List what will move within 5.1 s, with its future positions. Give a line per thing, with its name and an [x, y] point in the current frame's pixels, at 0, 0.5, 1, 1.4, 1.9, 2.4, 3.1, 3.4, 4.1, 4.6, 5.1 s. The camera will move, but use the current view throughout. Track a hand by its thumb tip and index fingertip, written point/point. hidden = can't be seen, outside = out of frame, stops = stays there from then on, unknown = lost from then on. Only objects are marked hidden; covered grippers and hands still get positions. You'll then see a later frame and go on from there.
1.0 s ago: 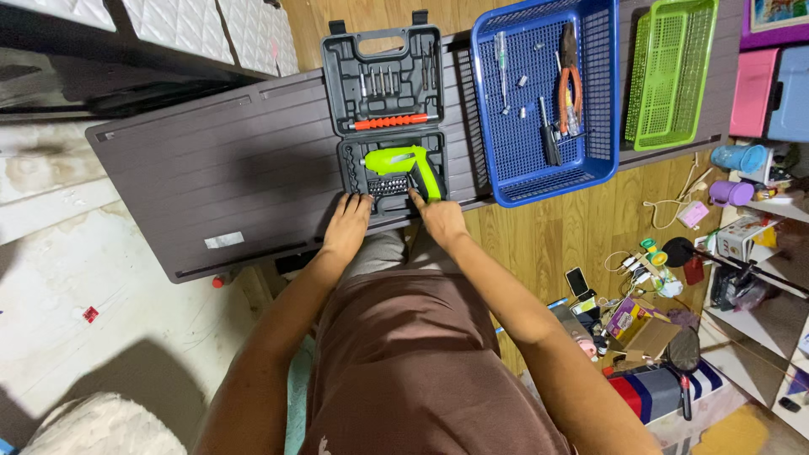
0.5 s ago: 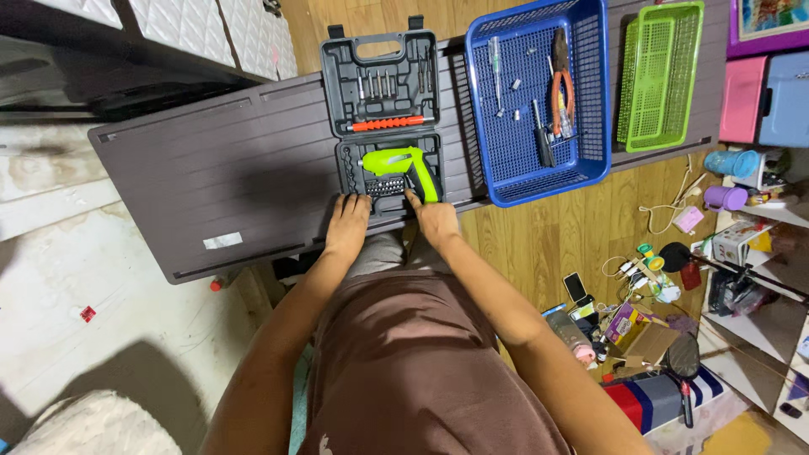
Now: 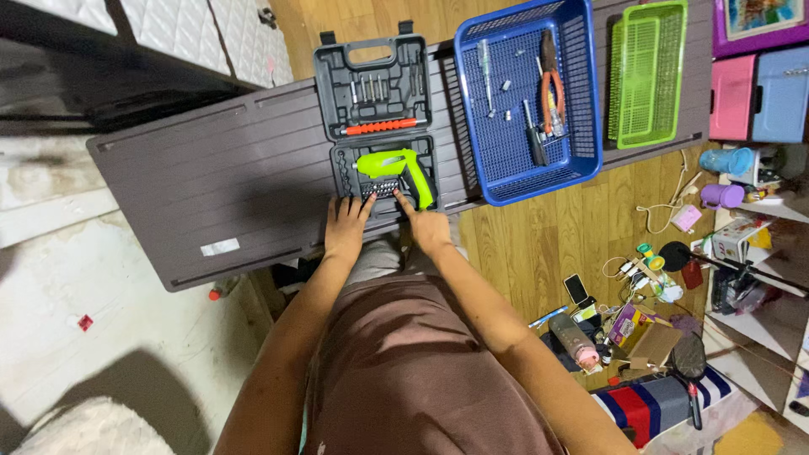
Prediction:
orange-handled pliers: [550, 81] [550, 81] [550, 81] [550, 81] [554, 63] [544, 54] [544, 60] stops
bunch of small metal sockets: hidden hidden hidden hidden hidden hidden hidden hidden [604, 124] [660, 122] [641, 135]
left hand: [357, 223]/[372, 194] [365, 212]/[372, 192] [437, 176]/[440, 154] [485, 162]/[489, 141] [491, 171]/[489, 142] [490, 170]/[491, 143] [492, 171]/[493, 146] [491, 174]/[491, 148] [594, 89]/[634, 83] [674, 89]/[686, 54] [650, 104]/[660, 68]
right hand: [417, 220]/[397, 189] [430, 211]/[422, 179] [577, 172]/[584, 156] [549, 121]/[562, 102] [548, 106]/[551, 72] [540, 102]/[535, 89] [542, 136]/[537, 126] [546, 138]/[537, 132] [680, 132]/[689, 92] [711, 129]/[730, 90] [696, 139]/[717, 112]

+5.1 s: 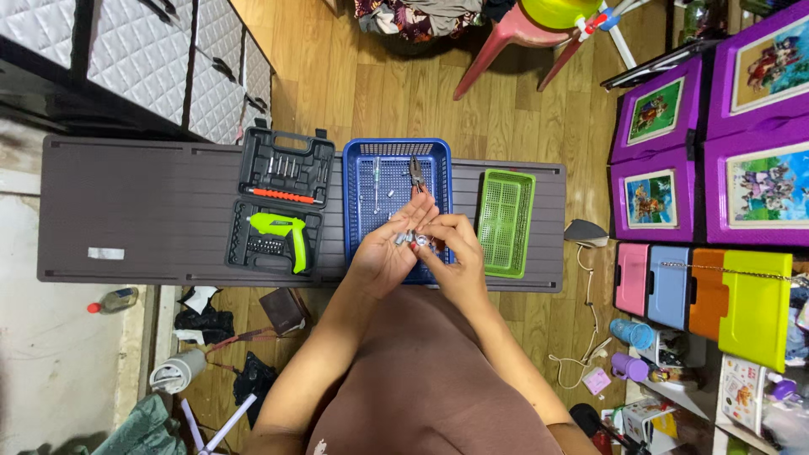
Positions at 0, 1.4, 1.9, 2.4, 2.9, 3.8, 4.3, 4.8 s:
bunch of small metal sockets: [403, 238] [352, 272] [307, 273] [224, 277] [171, 254] [184, 264] [157, 237] [124, 240]
small metal socket: [422, 241] [379, 261] [333, 257] [321, 242] [312, 237] [278, 250] [280, 225] [254, 210]
left hand: [405, 216]/[424, 195] [380, 273]/[378, 260] [332, 268]/[334, 251] [217, 268]/[226, 261] [159, 244]/[171, 244] [172, 249]/[183, 253] [150, 226]/[158, 228] [120, 227]/[122, 233]
right hand: [417, 246]/[423, 228] [385, 255]/[374, 264] [344, 252]/[335, 259] [325, 238]/[315, 240] [319, 239]/[317, 234] [288, 246]/[279, 240] [277, 228]/[282, 221] [252, 215]/[256, 208]

